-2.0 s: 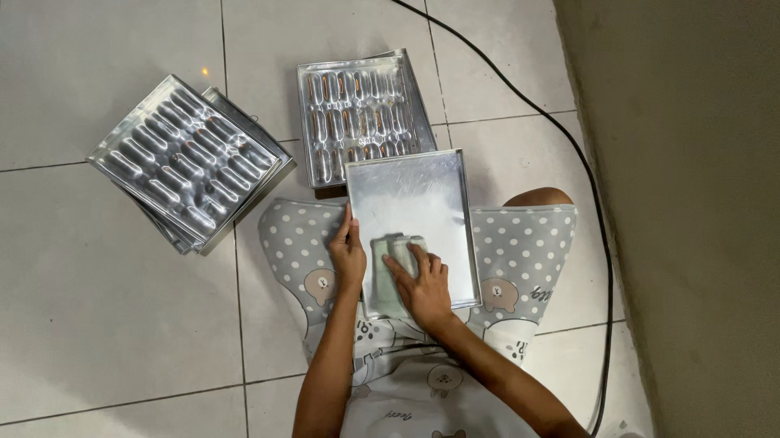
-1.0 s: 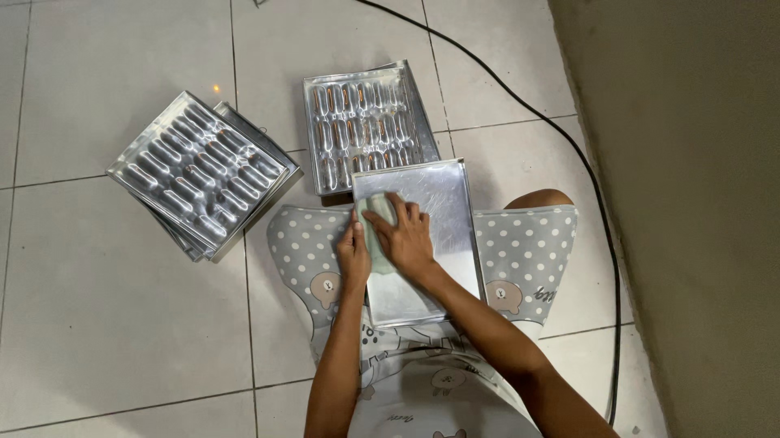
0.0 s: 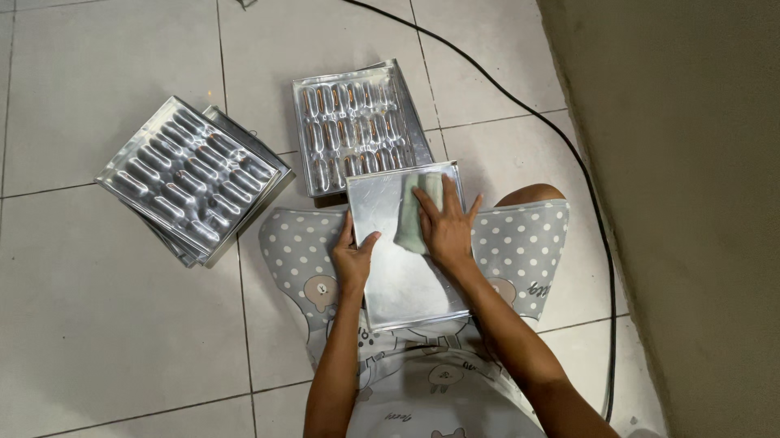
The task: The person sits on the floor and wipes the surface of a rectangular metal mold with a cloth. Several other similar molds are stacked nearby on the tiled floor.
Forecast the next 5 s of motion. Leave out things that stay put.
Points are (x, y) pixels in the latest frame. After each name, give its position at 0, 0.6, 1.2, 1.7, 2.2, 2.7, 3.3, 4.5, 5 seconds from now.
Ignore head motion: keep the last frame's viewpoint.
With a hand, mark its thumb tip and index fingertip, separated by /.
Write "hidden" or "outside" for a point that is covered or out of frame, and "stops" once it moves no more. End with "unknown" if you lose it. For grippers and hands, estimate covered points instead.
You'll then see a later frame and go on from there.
flat rectangular metal mold tray: (413, 245) (416, 243) (413, 242) (415, 242) (417, 243) (420, 246) (417, 245) (402, 270) (389, 291)
folded pale green cloth: (422, 214) (422, 203) (422, 238) (402, 284) (390, 208) (411, 218) (434, 202) (445, 243) (355, 272)
left hand: (376, 232)/(345, 210) (376, 231)/(348, 211) (371, 229)/(348, 209) (360, 227)/(348, 210) (364, 233)/(353, 214) (366, 236)/(355, 217) (357, 236)/(351, 219) (323, 250)/(322, 226) (300, 274)/(298, 245)
right hand: (422, 209)/(413, 190) (421, 192)/(413, 176) (421, 235)/(412, 216) (394, 291)/(387, 271) (373, 198)/(369, 186) (401, 212)/(400, 190) (423, 196)/(426, 173) (436, 231)/(430, 216) (338, 264)/(331, 251)

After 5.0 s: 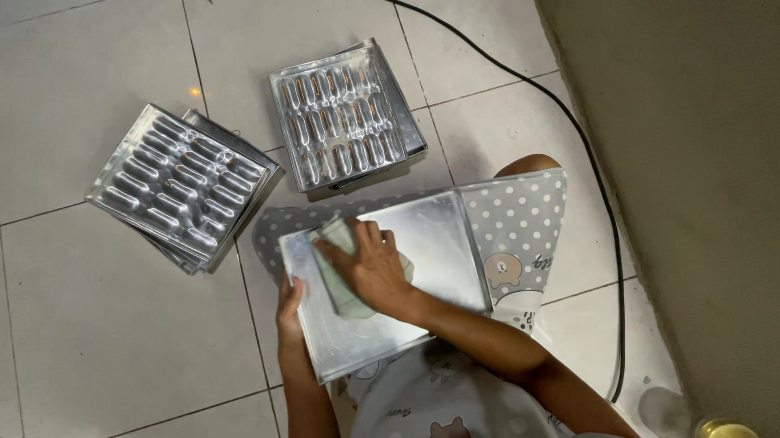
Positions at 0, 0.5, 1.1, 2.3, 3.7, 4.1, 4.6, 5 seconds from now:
flat rectangular metal mold tray: (389, 282) (389, 222) (393, 227) (390, 226) (394, 228) stops
folded pale green cloth: (351, 268) (395, 209) (439, 214) (369, 217) (355, 225) (405, 215) (347, 243) (425, 202)
left hand: (296, 276)/(293, 245) (305, 218)/(311, 203) (309, 223)/(311, 210) (312, 227)/(320, 216) (316, 223)/(312, 203) (320, 225)/(306, 204) (307, 227)/(305, 211) (323, 223)/(310, 204)
right hand: (333, 262)/(325, 249) (387, 192)/(381, 179) (427, 201)/(424, 185) (352, 210)/(350, 188) (348, 217)/(342, 194) (403, 207)/(403, 173) (334, 238)/(323, 209) (419, 198)/(434, 156)

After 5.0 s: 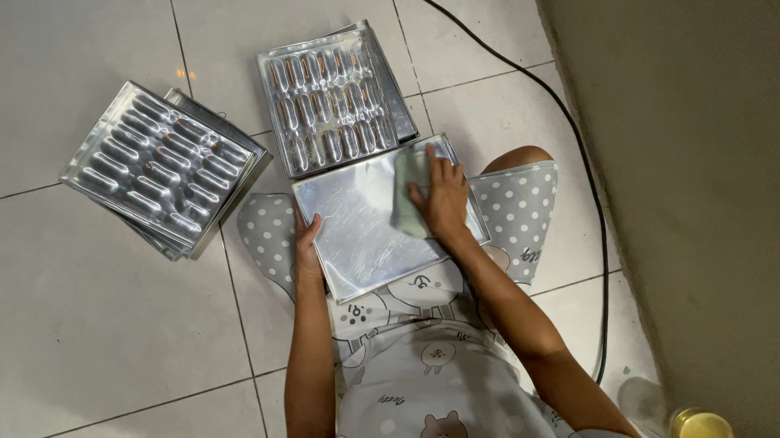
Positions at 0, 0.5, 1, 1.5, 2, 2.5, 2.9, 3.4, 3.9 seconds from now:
folded pale green cloth: (418, 193) (384, 209) (350, 220) (327, 230) (333, 219) (407, 189) (358, 222) (366, 219) (434, 184)
left hand: (313, 212)/(301, 192) (306, 210)/(296, 191) (301, 212)/(299, 193) (294, 214)/(314, 197) (319, 214)/(290, 187) (316, 214)/(292, 188) (309, 217)/(292, 192) (304, 211)/(292, 188) (327, 214)/(304, 187)
right hand: (413, 189)/(429, 146) (379, 227)/(400, 176) (351, 230)/(352, 186) (324, 229)/(306, 193) (330, 213)/(325, 180) (401, 190)/(399, 157) (345, 237)/(334, 208) (351, 233)/(343, 206) (420, 187)/(418, 164)

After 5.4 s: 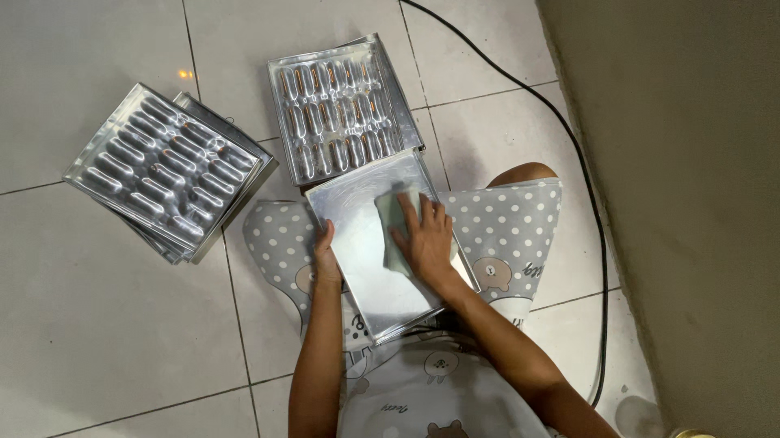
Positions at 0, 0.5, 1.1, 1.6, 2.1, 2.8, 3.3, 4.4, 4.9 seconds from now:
flat rectangular metal mold tray: (394, 243) (394, 228) (394, 229) (391, 230) (392, 230) (393, 227) (396, 227) (396, 232) (399, 234)
folded pale green cloth: (406, 229) (407, 184) (405, 215) (421, 262) (408, 190) (403, 187) (387, 261) (354, 207) (375, 283)
left hand: (325, 222)/(328, 213) (334, 198)/(318, 185) (332, 198)/(316, 181) (327, 196)/(310, 179) (328, 193)/(308, 176) (336, 192)/(314, 173) (340, 194)/(317, 170) (319, 192)/(325, 173) (322, 199)/(314, 172)
right hand: (394, 230)/(400, 196) (394, 172)/(402, 141) (395, 211)/(399, 179) (404, 271)/(421, 230) (389, 188)/(403, 154) (384, 182)/(395, 152) (377, 260)/(374, 235) (338, 199)/(330, 181) (364, 278)/(353, 259)

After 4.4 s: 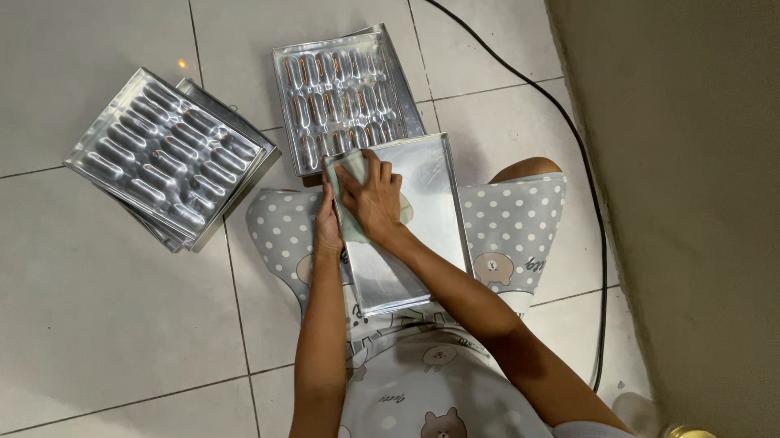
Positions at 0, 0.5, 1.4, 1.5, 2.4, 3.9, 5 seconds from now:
flat rectangular metal mold tray: (400, 224) (403, 226) (404, 223) (410, 223) (415, 215) (413, 222) (408, 224)
folded pale green cloth: (360, 197) (378, 274) (395, 263) (395, 263) (429, 179) (413, 188) (395, 247)
left hand: (324, 181)/(330, 163) (327, 188)/(320, 161) (343, 190)/(327, 168) (351, 194)/(334, 169) (459, 180)/(448, 146) (439, 182)/(429, 148) (419, 245)/(409, 212)
right hand: (343, 189)/(336, 170) (367, 269)/(356, 250) (420, 220)/(416, 195) (461, 186)/(472, 157) (467, 164)/(456, 146) (458, 164)/(456, 140) (456, 164)/(454, 142)

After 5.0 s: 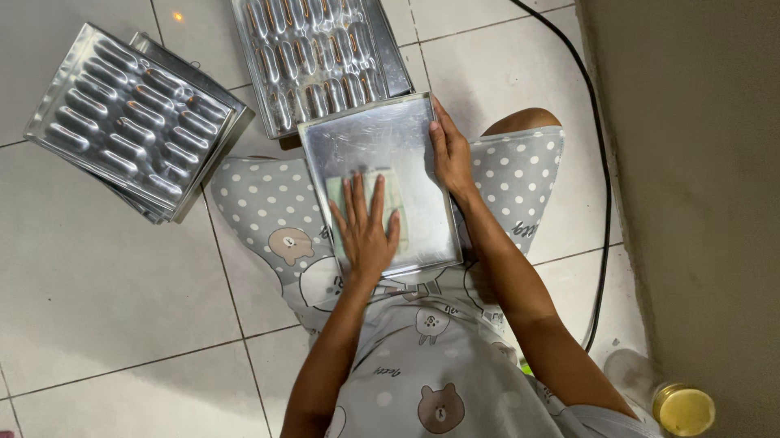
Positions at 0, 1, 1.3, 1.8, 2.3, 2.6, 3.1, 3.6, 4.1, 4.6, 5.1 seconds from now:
folded pale green cloth: (368, 215) (375, 239) (384, 183) (411, 223) (400, 150) (408, 222) (398, 153) (396, 224) (377, 201) (357, 173) (366, 224)
left hand: (396, 212)/(381, 177) (405, 238)/(392, 206) (416, 180)/(404, 145) (443, 227)/(439, 192) (429, 147)/(421, 108) (440, 226)/(438, 191) (427, 146)/(419, 111) (425, 225)/(421, 192) (408, 198)/(396, 164) (383, 167)/(371, 130) (395, 222)/(384, 187)
right hand: (433, 121)/(431, 94) (434, 123)/(430, 96) (437, 122)/(431, 95) (437, 119)/(431, 92) (445, 111)/(424, 93) (437, 114)/(424, 100) (441, 109)/(426, 98) (441, 109)/(425, 100) (436, 113)/(424, 104) stops

